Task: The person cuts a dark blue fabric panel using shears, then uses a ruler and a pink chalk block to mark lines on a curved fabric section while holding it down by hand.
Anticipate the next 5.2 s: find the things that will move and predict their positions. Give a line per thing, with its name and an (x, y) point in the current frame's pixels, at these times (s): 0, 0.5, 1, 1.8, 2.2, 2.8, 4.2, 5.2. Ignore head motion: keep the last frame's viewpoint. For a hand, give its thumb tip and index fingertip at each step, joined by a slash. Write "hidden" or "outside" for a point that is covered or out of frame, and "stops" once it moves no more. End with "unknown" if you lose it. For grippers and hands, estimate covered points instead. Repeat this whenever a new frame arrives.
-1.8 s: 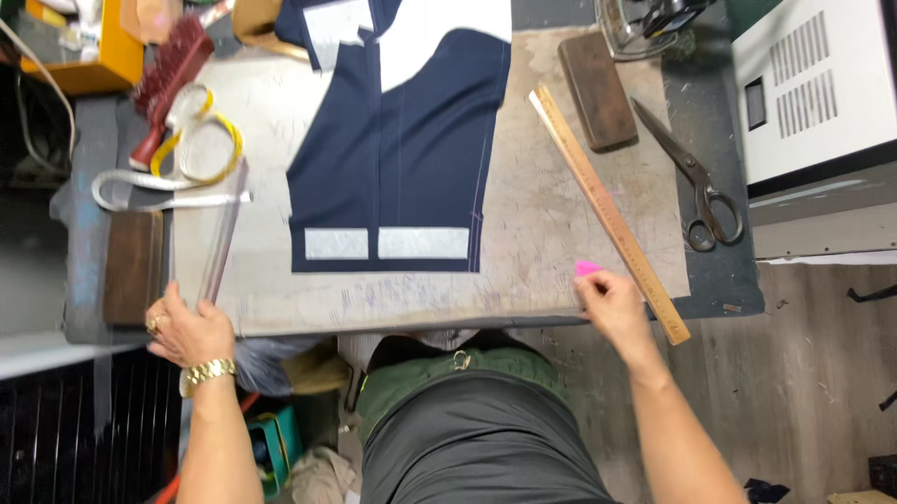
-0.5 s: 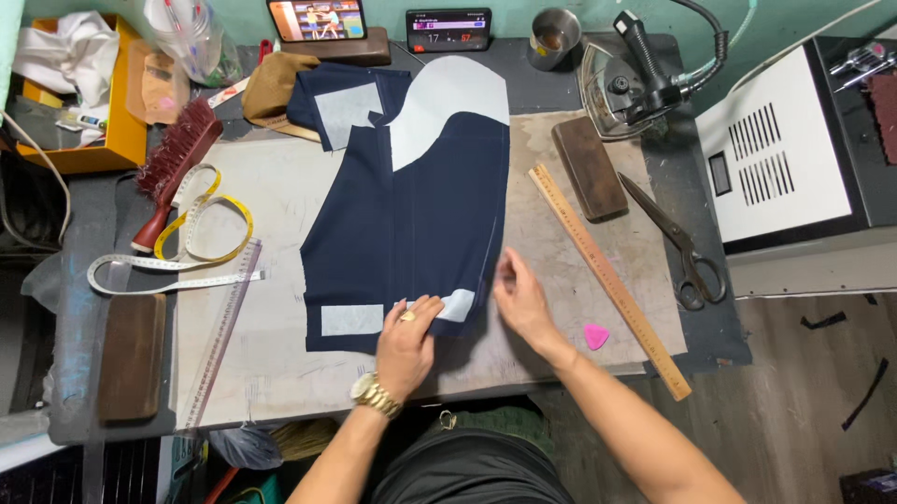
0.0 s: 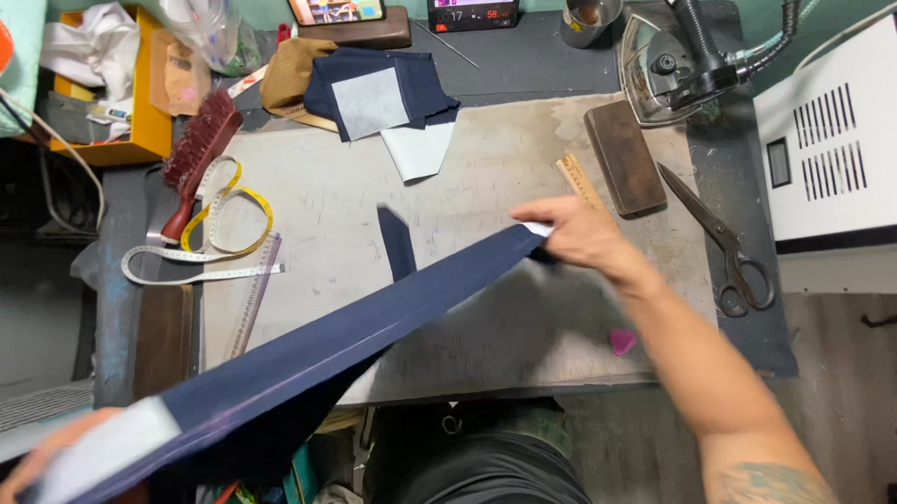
dark blue fabric panel: (322, 350) (374, 251) (379, 237) (374, 236) (377, 233) (396, 228) (391, 227) (378, 212)
large metal shears: (726, 245) (726, 245) (726, 245) (726, 245) (726, 245) (726, 245) (654, 315) (472, 365)
left hand: (125, 456)/(140, 405) (239, 247)/(245, 248) (272, 288)/(257, 278) (390, 335)/(397, 335) (440, 298)/(440, 300) (388, 253)/(400, 248) (498, 335)/(469, 294) (459, 308)/(457, 308)
right hand: (530, 233)/(508, 208) (513, 160)/(530, 134) (466, 333)/(484, 306) (484, 339)/(492, 327) (461, 366)/(467, 346) (510, 329)/(518, 320) (628, 349)/(629, 342) (455, 396)/(445, 412)

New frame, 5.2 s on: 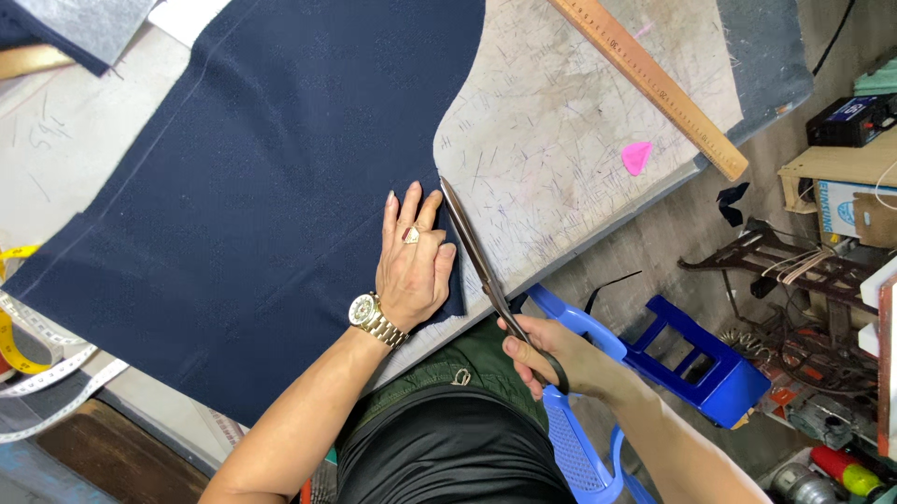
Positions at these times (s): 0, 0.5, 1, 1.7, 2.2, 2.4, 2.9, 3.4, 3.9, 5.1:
large metal shears: (493, 287) (482, 287) (478, 285) (479, 290) (471, 283) (469, 282) (471, 283) (468, 283) stops
right hand: (502, 341)/(496, 355) (481, 342)/(482, 325) (474, 341)/(477, 331) (476, 342)/(474, 337) (463, 337)/(464, 330) (459, 338)/(461, 334) (465, 338)/(461, 335) (461, 340)/(460, 338) (463, 336)/(458, 334) (451, 336)/(452, 332)

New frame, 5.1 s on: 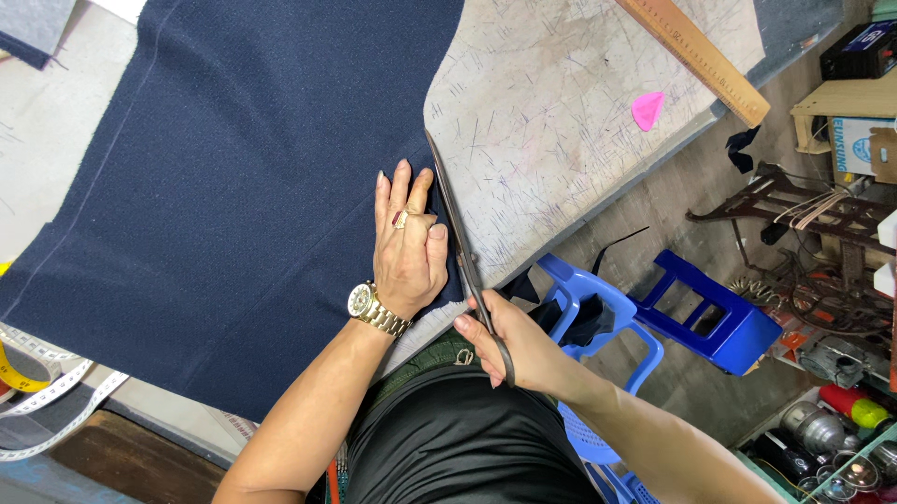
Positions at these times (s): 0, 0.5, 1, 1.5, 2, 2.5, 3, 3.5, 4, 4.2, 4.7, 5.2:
dark blue fabric panel: (249, 182) (249, 180) (247, 181) (248, 182) (245, 177) (249, 176) (190, 224) (179, 256) (179, 256) (179, 256) (179, 256) (170, 196)
large metal shears: (468, 262) (463, 260) (456, 258) (450, 254) (441, 254) (442, 257) (561, 219) (636, 226) (783, 267) (814, 248) outside outside
red hand brush: hidden hidden outside outside outside outside outside outside (540, 313) (574, 279) (62, 257) outside
left hand: (441, 225)/(439, 226) (435, 226)/(436, 226) (434, 228)/(435, 228) (426, 229)/(430, 232) (422, 228)/(428, 229) (416, 224)/(424, 223) outside outside (447, 306)/(431, 331) (528, 332)/(539, 305) (182, 331)/(171, 338) (32, 100)/(28, 120)
right hand: (458, 321)/(459, 315) (455, 322)/(454, 319) (440, 320)/(442, 321) (431, 312)/(435, 323) (415, 313)/(420, 326) (417, 315)/(417, 329) (531, 317)/(517, 251) (632, 270)/(591, 247) (715, 294)/(706, 289) (752, 281)/(755, 284) (707, 7)/outside outside

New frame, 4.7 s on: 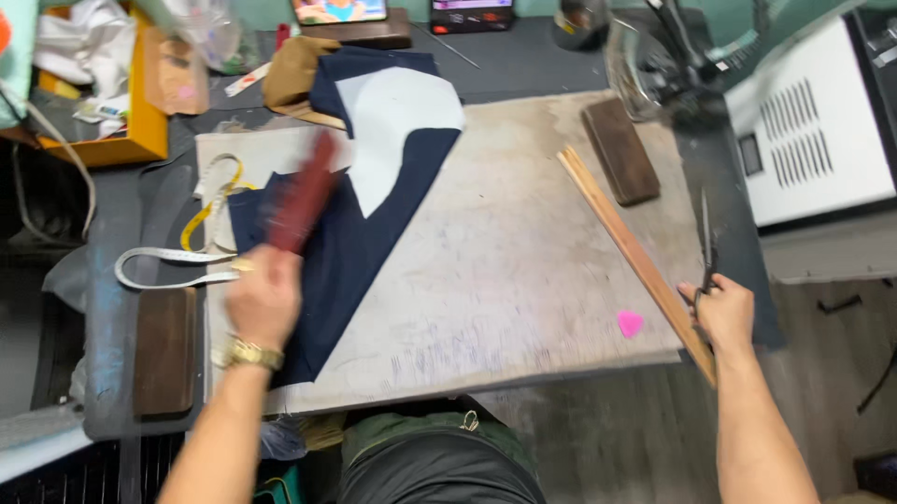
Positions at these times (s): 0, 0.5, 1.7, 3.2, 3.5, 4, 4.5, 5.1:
dark blue fabric panel: (350, 217) (349, 214) (437, 297) (434, 231) (440, 224) (439, 197) (441, 207) (450, 218)
large metal shears: (708, 259) (699, 224) stops
red hand brush: (301, 199) (214, 172) stops
left hand: (305, 265)/(298, 264) (349, 149)/(336, 155) (408, 262)/(468, 270) (351, 351)/(348, 351) (320, 247)/(314, 246) (361, 188)/(340, 165) (392, 282)/(384, 252) (373, 329)/(378, 310)
right hand: (680, 288)/(710, 280) (662, 232)/(669, 228) (521, 335)/(505, 332) (543, 309)/(528, 293) (529, 203)/(539, 193) (523, 162)/(536, 135) (520, 246)/(517, 231) (553, 319)/(557, 308)

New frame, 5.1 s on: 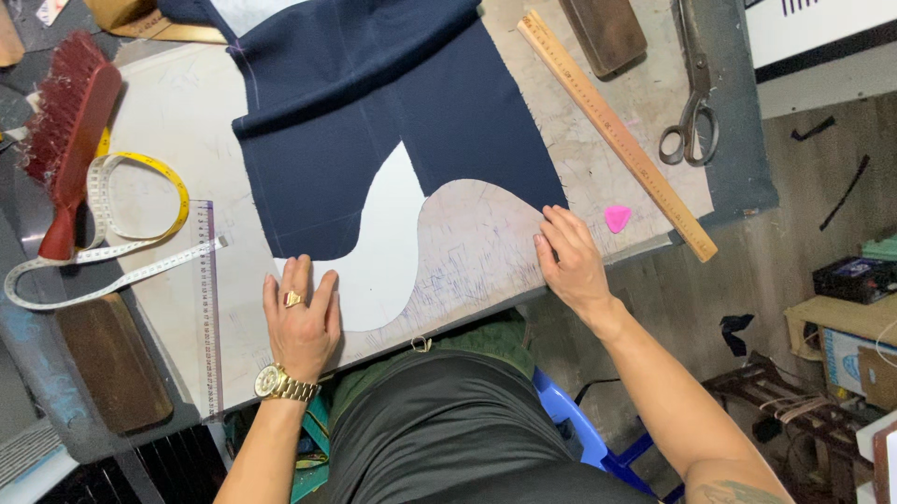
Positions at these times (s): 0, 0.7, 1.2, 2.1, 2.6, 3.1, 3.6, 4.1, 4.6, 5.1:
dark blue fabric panel: (392, 140) (366, 203) stops
clear plastic ruler: (209, 308) (153, 305) (168, 343) (216, 294) (219, 292) (228, 290) (236, 290) (254, 312) (257, 309) (263, 309)
pink chalk block: (617, 217) (606, 218) (512, 233) (304, 275) (293, 268) (292, 268) (294, 285) (310, 290) (298, 279) (298, 278)
left hand: (336, 291)/(335, 270) (202, 337)/(188, 323) (232, 357)/(207, 357) (274, 311)/(266, 299) (272, 311)/(265, 299) (274, 309)/(265, 297) (275, 308)/(266, 298) (286, 332)/(277, 322) stops
right hand: (534, 236)/(536, 223) (603, 218)/(610, 235) (507, 230)/(507, 237) (295, 281)/(300, 276) (286, 272)/(289, 265) (283, 273)/(286, 266) (284, 290)/(283, 288) (297, 297)/(299, 292) (286, 285)/(287, 283) (281, 286)/(282, 283)

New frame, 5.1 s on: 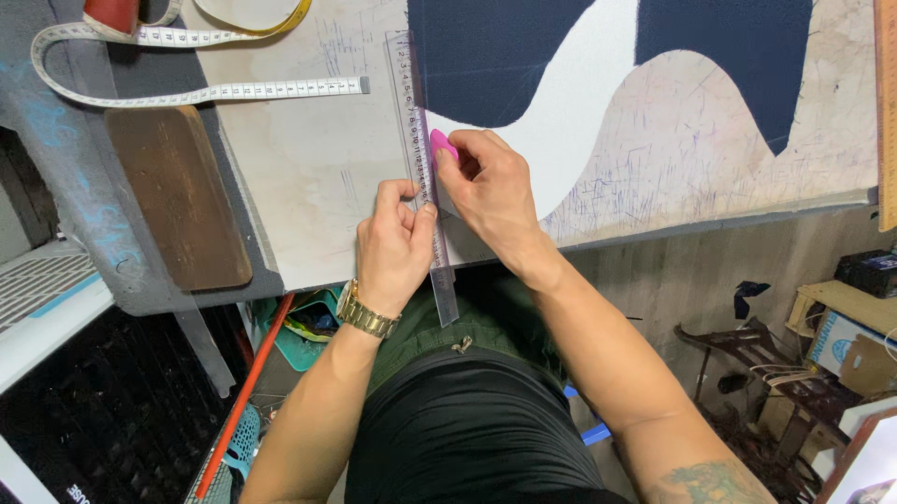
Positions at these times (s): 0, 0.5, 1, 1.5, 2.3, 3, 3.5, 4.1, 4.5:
dark blue fabric panel: (596, 63) (596, 63) (637, 41) outside outside outside outside outside outside
clear plastic ruler: (422, 176) (375, 165) (356, 194) stops
pink chalk block: (442, 144) (442, 247) (402, 251) stops
left hand: (425, 210)/(417, 194) (393, 215)/(381, 195) (385, 165)/(411, 131) (428, 155)/(491, 97) outside outside outside outside outside
right hand: (442, 151)/(443, 147) (443, 252)/(446, 243) (504, 225)/(492, 222) (590, 207)/(579, 226) (755, 170)/(755, 166) (775, 182)/(777, 193) (762, 184)/(760, 193) (763, 181)/(763, 194) (765, 181)/(767, 196)

